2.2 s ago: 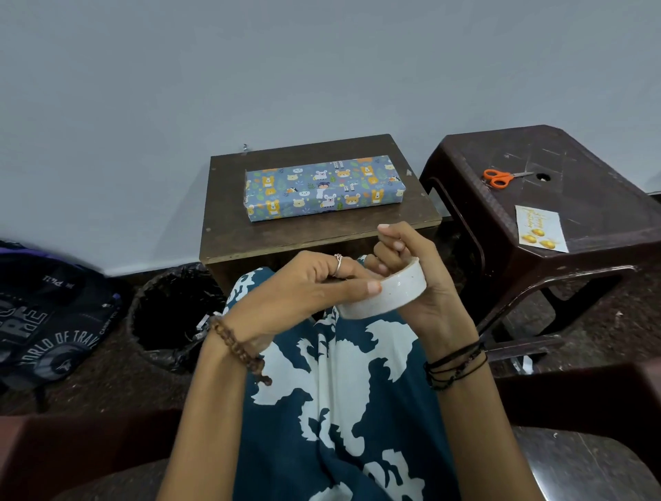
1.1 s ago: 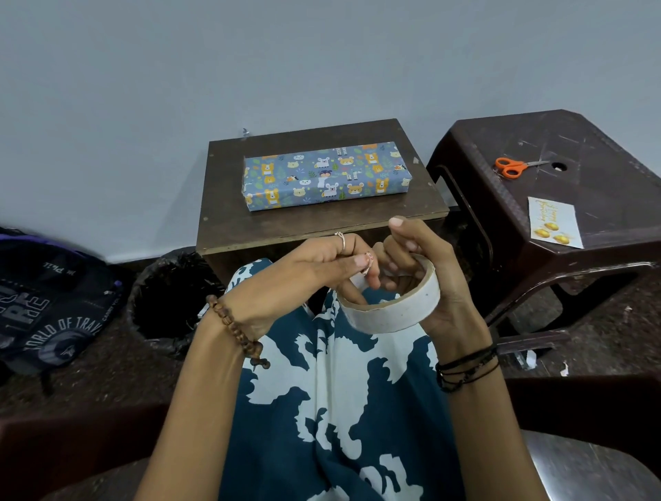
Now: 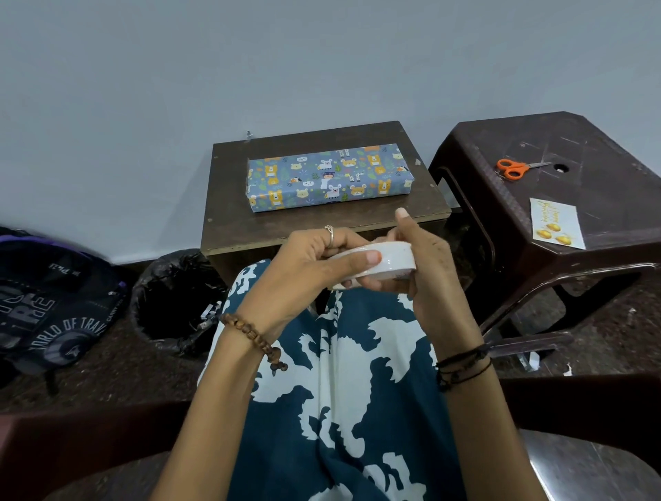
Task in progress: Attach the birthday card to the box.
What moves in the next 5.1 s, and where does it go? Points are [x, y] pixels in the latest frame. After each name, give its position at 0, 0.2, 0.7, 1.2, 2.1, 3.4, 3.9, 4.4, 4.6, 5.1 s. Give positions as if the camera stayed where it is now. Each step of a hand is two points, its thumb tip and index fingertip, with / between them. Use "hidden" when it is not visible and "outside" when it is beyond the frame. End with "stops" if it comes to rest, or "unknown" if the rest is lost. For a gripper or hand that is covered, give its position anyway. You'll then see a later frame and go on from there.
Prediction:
roll of clear tape: [372, 263] [352, 259] [368, 272] [372, 270] [338, 198] [328, 159] [332, 156] [340, 152] [340, 150] [335, 149]
left hand: [377, 252]/[380, 260] [367, 241]/[368, 251] [365, 270]/[391, 257] [365, 266]/[373, 281] [337, 192]/[340, 199] [324, 168]/[332, 143] [323, 160]/[330, 142] [313, 166]/[311, 143] [305, 156]/[310, 140] [329, 144]/[335, 150]
right hand: [395, 211]/[384, 251] [363, 207]/[375, 248] [371, 222]/[402, 256] [368, 229]/[396, 260] [322, 171]/[345, 183] [315, 133]/[333, 146] [319, 130]/[336, 147] [336, 125]/[355, 135] [338, 123]/[357, 135] [340, 120]/[356, 147]

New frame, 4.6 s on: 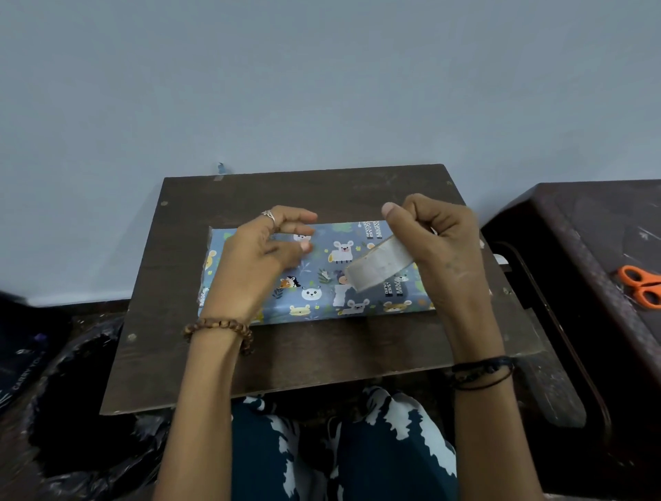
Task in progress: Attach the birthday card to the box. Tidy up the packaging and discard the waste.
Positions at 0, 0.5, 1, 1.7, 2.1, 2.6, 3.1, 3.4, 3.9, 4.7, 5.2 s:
roll of clear tape: [384, 260] [378, 270] [357, 269] [360, 274] [377, 265] [395, 268] [401, 271] [402, 269] [384, 266] [391, 259] [393, 260]
left hand: [311, 240]/[321, 217] [372, 270]/[383, 283] [385, 259]/[360, 281] [360, 273]/[365, 286] [381, 264]/[367, 271] [385, 269]/[400, 267] [396, 273]/[418, 281] [391, 268]/[422, 262] [392, 263]/[386, 279] [380, 257]/[390, 270] [380, 258]/[406, 263]
right hand: [382, 203]/[422, 239] [391, 206]/[417, 261] [363, 228]/[380, 262] [367, 233]/[383, 268] [376, 228]/[382, 261] [393, 230]/[405, 264] [401, 230]/[402, 264] [404, 228]/[410, 262] [385, 226]/[396, 260] [403, 220]/[404, 253] [403, 220]/[402, 252]

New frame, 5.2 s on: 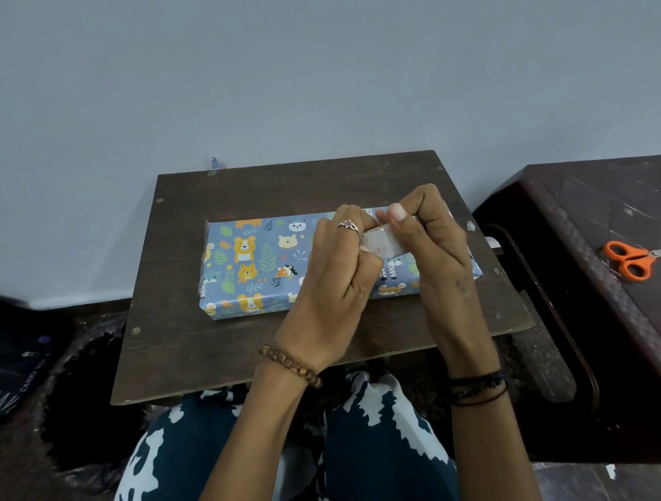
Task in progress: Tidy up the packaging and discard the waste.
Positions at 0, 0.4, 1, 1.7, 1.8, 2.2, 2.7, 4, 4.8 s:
roll of clear tape: [382, 243] [375, 245] [363, 241] [362, 237] [361, 239] [368, 236] [370, 234] [371, 230] [378, 210]
left hand: [370, 241]/[394, 245] [364, 245]/[386, 246] [349, 232]/[378, 235] [367, 234]/[369, 224] [360, 234]/[361, 239] [356, 229]/[355, 241] [357, 229]/[362, 238] [372, 229]/[381, 222] [366, 221]/[370, 210]
right hand: [390, 205]/[391, 235] [385, 209]/[388, 237] [382, 205]/[387, 234] [389, 203]/[391, 233] [381, 206]/[386, 235] [386, 204]/[388, 234] [391, 205]/[393, 234] [403, 202]/[400, 233] [412, 190]/[400, 217]

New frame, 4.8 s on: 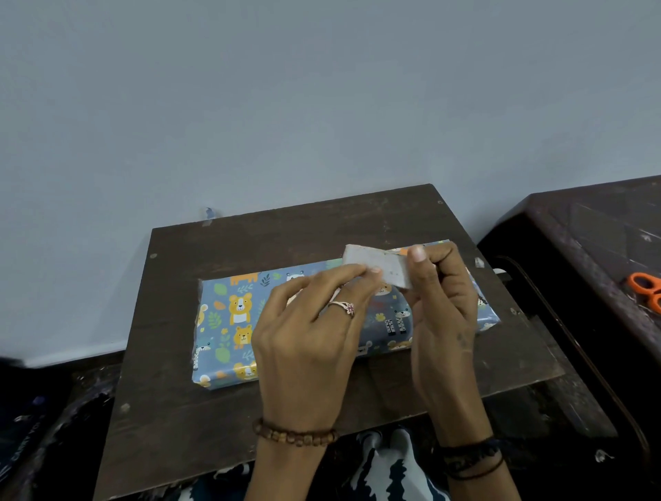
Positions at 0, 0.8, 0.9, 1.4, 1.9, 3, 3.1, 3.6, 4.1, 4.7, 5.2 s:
roll of clear tape: [380, 268] [383, 273] [383, 273] [380, 275] [382, 275] [375, 274] [375, 278] [377, 274] [376, 273] [351, 284] [355, 286]
left hand: [368, 280]/[371, 266] [356, 281]/[354, 270] [355, 278]/[352, 271] [343, 275]/[344, 280] [353, 278]/[353, 273] [337, 272]/[339, 279] [332, 272]/[335, 276] [353, 277]/[357, 259] [341, 265]/[346, 266] [358, 261]/[339, 285] [354, 265]/[357, 288]
right hand: [417, 249]/[405, 273] [400, 251]/[399, 277] [396, 247]/[396, 275] [389, 251]/[390, 274] [389, 248]/[391, 276] [376, 249]/[383, 277] [378, 250]/[383, 280] [382, 243]/[381, 274] [389, 247]/[390, 279] [381, 248]/[366, 276] [390, 273]/[377, 286]

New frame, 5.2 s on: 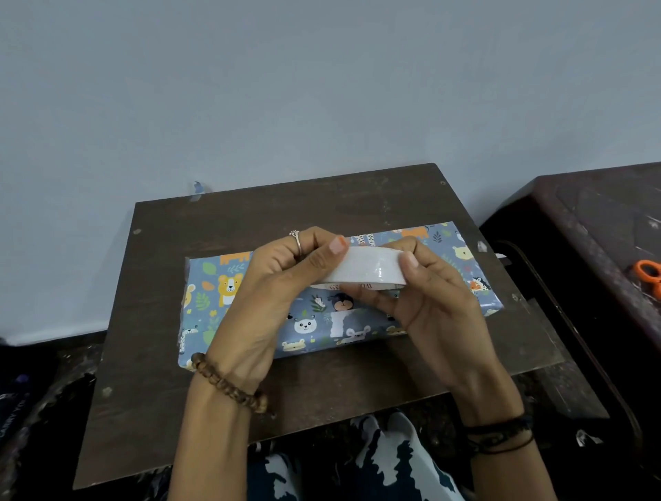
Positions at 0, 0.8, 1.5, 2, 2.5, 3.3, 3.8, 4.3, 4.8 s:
roll of clear tape: [358, 268] [337, 267] [336, 264] [336, 263] [340, 264] [343, 264] [339, 264] [332, 262] [338, 261]
left hand: [357, 245]/[361, 270] [351, 210]/[322, 252] [333, 223]/[315, 247] [334, 222]/[315, 245] [335, 222]/[317, 245] [341, 224]/[327, 246] [337, 219]/[318, 241] [330, 216]/[301, 243] [335, 218]/[315, 242]
right hand: [398, 254]/[381, 268] [350, 280]/[343, 291] [355, 286]/[343, 296] [349, 288]/[344, 294] [354, 276]/[343, 295] [368, 278]/[346, 289] [360, 290]/[331, 284] [345, 276]/[326, 272] [354, 283]/[344, 295]

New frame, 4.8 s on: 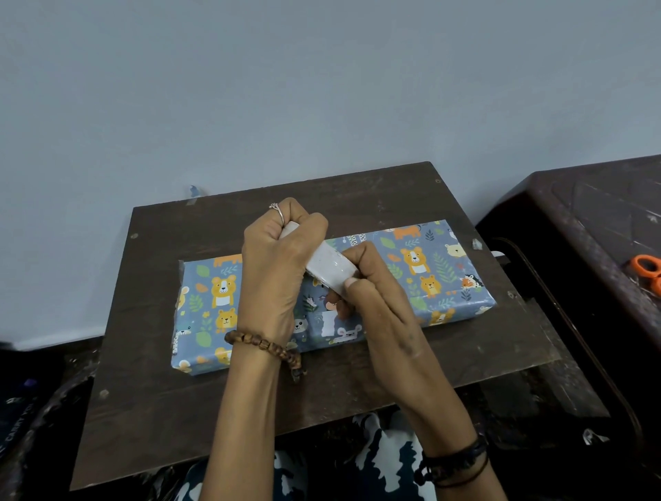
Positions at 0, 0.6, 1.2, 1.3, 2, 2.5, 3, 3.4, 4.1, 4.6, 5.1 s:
roll of clear tape: [323, 261] [327, 265] [326, 265] [326, 265] [315, 271] [320, 263] [329, 261] [311, 260] [291, 257] [334, 228] [342, 227]
left hand: [321, 218]/[301, 244] [326, 220]/[306, 247] [328, 218]/[305, 244] [326, 216]/[300, 241] [313, 201]/[305, 217] [349, 296]/[302, 204] [343, 300]/[314, 204] [328, 307]/[300, 207] [341, 281]/[292, 197] [345, 249]/[334, 237] [338, 243]/[345, 228]
right hand: [338, 284]/[330, 295] [348, 288]/[327, 290] [347, 299]/[318, 283] [346, 301]/[316, 286] [329, 287]/[307, 268] [328, 299]/[310, 288] [303, 282]/[292, 280] [324, 297]/[307, 292] [300, 305]/[291, 275] [320, 277]/[329, 268] [321, 281]/[327, 283]

